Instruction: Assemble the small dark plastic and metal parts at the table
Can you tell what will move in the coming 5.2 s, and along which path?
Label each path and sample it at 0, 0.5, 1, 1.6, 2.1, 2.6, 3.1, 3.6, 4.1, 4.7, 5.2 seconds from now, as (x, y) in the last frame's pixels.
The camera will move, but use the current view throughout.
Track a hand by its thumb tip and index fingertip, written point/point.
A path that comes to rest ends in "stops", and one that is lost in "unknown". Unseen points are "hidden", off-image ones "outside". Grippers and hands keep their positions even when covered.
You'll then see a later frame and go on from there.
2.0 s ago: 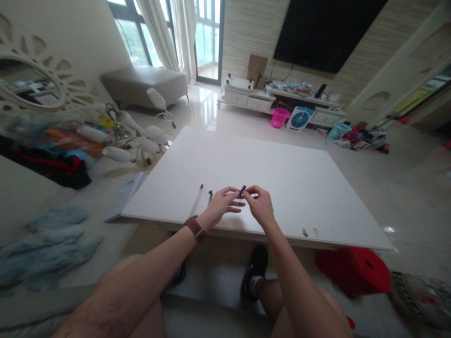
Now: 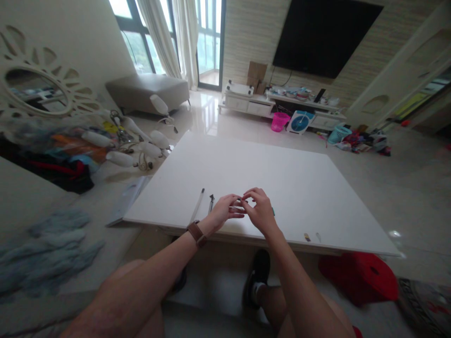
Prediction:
small dark battery: (239, 199) (241, 200) (238, 199) (239, 198) (236, 196) (235, 194) (236, 196) (235, 197) (236, 195) stops
small dark battery: hidden hidden (264, 208) (253, 214) (251, 217) (252, 191) (241, 199) (239, 201) (238, 200) (234, 196) (233, 197)
small dark battery: (273, 212) (273, 212) (273, 212) (273, 212) (273, 212) (273, 212) (273, 212) (273, 212) (273, 212) (258, 215) (249, 216)
left hand: (238, 199)/(242, 200) (240, 196)/(239, 199) (240, 195)/(239, 199) (238, 193)/(239, 198) (234, 192)/(237, 195) (231, 191)/(235, 190) (236, 193)/(239, 194) (236, 197)/(239, 196) (237, 198)/(236, 193) (233, 194)/(233, 191) (232, 194)/(232, 191)
right hand: (245, 201)/(241, 202) (250, 195)/(248, 196) (273, 209)/(270, 207) (257, 218)/(252, 217) (253, 220)/(250, 221) (255, 191)/(253, 193) (243, 198)/(241, 197) (241, 202)/(237, 202) (250, 199)/(244, 195) (266, 214)/(262, 211) (253, 216)/(248, 216)

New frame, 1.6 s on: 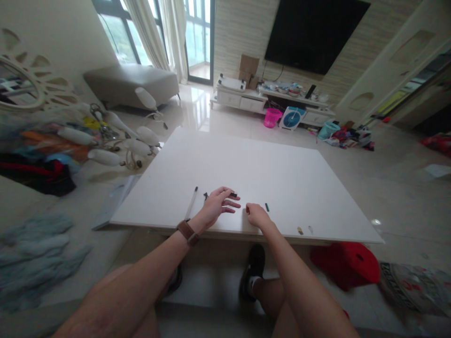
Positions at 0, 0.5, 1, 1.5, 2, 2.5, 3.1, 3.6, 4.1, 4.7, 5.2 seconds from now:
small dark battery: (248, 210) (245, 213) (246, 188) (236, 196) (234, 198) (233, 197) (228, 193) (227, 194) (225, 195) (228, 195) (230, 194)
small dark battery: (267, 207) (267, 207) (267, 207) (267, 207) (267, 207) (267, 207) (252, 210) (244, 213) (243, 206) (240, 195) (237, 193)
left hand: (233, 191)/(233, 195) (227, 189)/(231, 192) (225, 189)/(229, 187) (230, 191)/(233, 191) (230, 194)/(233, 193) (231, 195)/(230, 190) (227, 191)/(227, 189) (226, 191)/(226, 189) (225, 191)/(226, 188) (227, 192)/(230, 187) (228, 199)/(231, 185)
right hand: (252, 214)/(247, 213) (248, 217)/(245, 217) (249, 187)/(248, 189) (237, 195)/(235, 194) (236, 199)/(232, 199) (245, 195)/(238, 192) (261, 210)/(257, 207) (248, 212)/(242, 212) (241, 212)/(237, 213) (242, 189)/(245, 188) (236, 192)/(239, 192)

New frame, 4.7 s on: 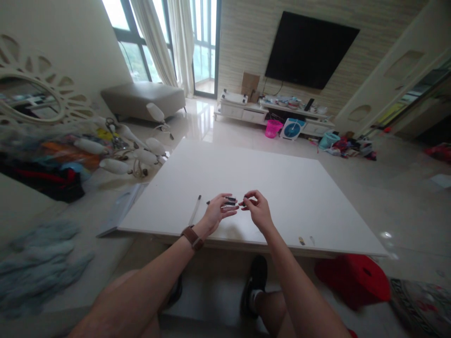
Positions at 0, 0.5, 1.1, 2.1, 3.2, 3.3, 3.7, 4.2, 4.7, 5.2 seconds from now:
small dark battery: (242, 204) (239, 202) (236, 208) (236, 209) (234, 208) (233, 206) (233, 204) (233, 203) (233, 203) (237, 206)
right hand: (243, 198)/(246, 198) (238, 201)/(241, 201) (236, 206)/(234, 206) (237, 209)/(233, 209) (244, 203)/(242, 201) (244, 202)/(241, 199) (240, 205)/(237, 200) (240, 207)/(236, 199) (239, 207)/(235, 199) (242, 203)/(239, 204)

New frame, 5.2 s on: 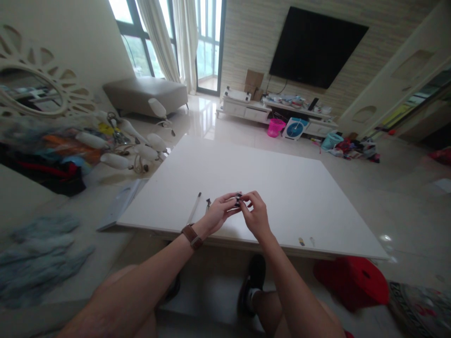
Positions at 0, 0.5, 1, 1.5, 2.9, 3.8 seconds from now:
small dark battery: (239, 194) (240, 198) (237, 197) (231, 198) hidden (153, 197)
small dark battery: (238, 200) (238, 204) (236, 203) (231, 205) hidden (151, 201)
small dark battery: (237, 205) (238, 209) (235, 208) (233, 209) hidden (150, 204)
left hand: (237, 201)/(241, 195) (239, 203)/(242, 199) (237, 201)/(239, 199) (237, 202)/(235, 202) unknown
right hand: (242, 202)/(239, 202) (243, 204)/(241, 206) (240, 203)/(238, 205) (239, 204)/(236, 204) (235, 209)/(231, 210) (222, 194)/(228, 211)

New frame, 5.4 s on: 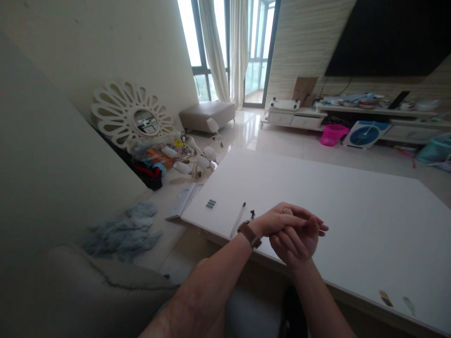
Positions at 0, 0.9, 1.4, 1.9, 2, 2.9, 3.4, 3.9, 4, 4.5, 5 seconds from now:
small dark battery: (212, 201) (212, 201) (212, 201) (227, 199) (229, 198) (289, 208) (288, 214) stops
small dark battery: (211, 204) (211, 204) (211, 204) (226, 202) (229, 202) hidden hidden hidden hidden hidden hidden
small dark battery: (209, 207) (209, 207) (209, 207) (229, 210) (233, 211) (292, 223) (291, 230) (295, 224) stops
left hand: (312, 225)/(321, 225) (308, 232)/(319, 212) (262, 207)/(261, 197) (225, 207)/(223, 202) (234, 202)/(232, 198) (289, 215)/(289, 210) (287, 219)/(290, 215) (288, 218)/(290, 215) (288, 218)/(290, 215) (287, 219)/(290, 216) (291, 217)/(291, 212)
right hand: (309, 213)/(290, 224) (311, 209)/(299, 218) (280, 209)/(281, 214) (295, 209)/(296, 211) (298, 209)/(298, 212) (288, 210)/(284, 210) (288, 214)/(284, 216) (291, 214)/(286, 216) (290, 215)/(285, 216) (290, 215)/(286, 217) (292, 213)/(289, 212)

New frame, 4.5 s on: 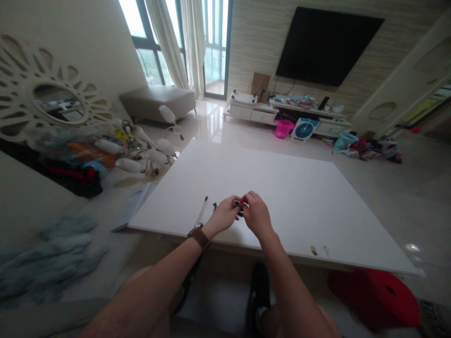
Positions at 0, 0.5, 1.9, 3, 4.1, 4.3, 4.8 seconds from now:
left hand: (242, 208)/(245, 205) (245, 205)/(245, 200) (243, 197)/(243, 199) (237, 193)/(243, 196) stops
right hand: (245, 203)/(241, 205) (245, 201)/(243, 201) (244, 197)/(243, 199) stops

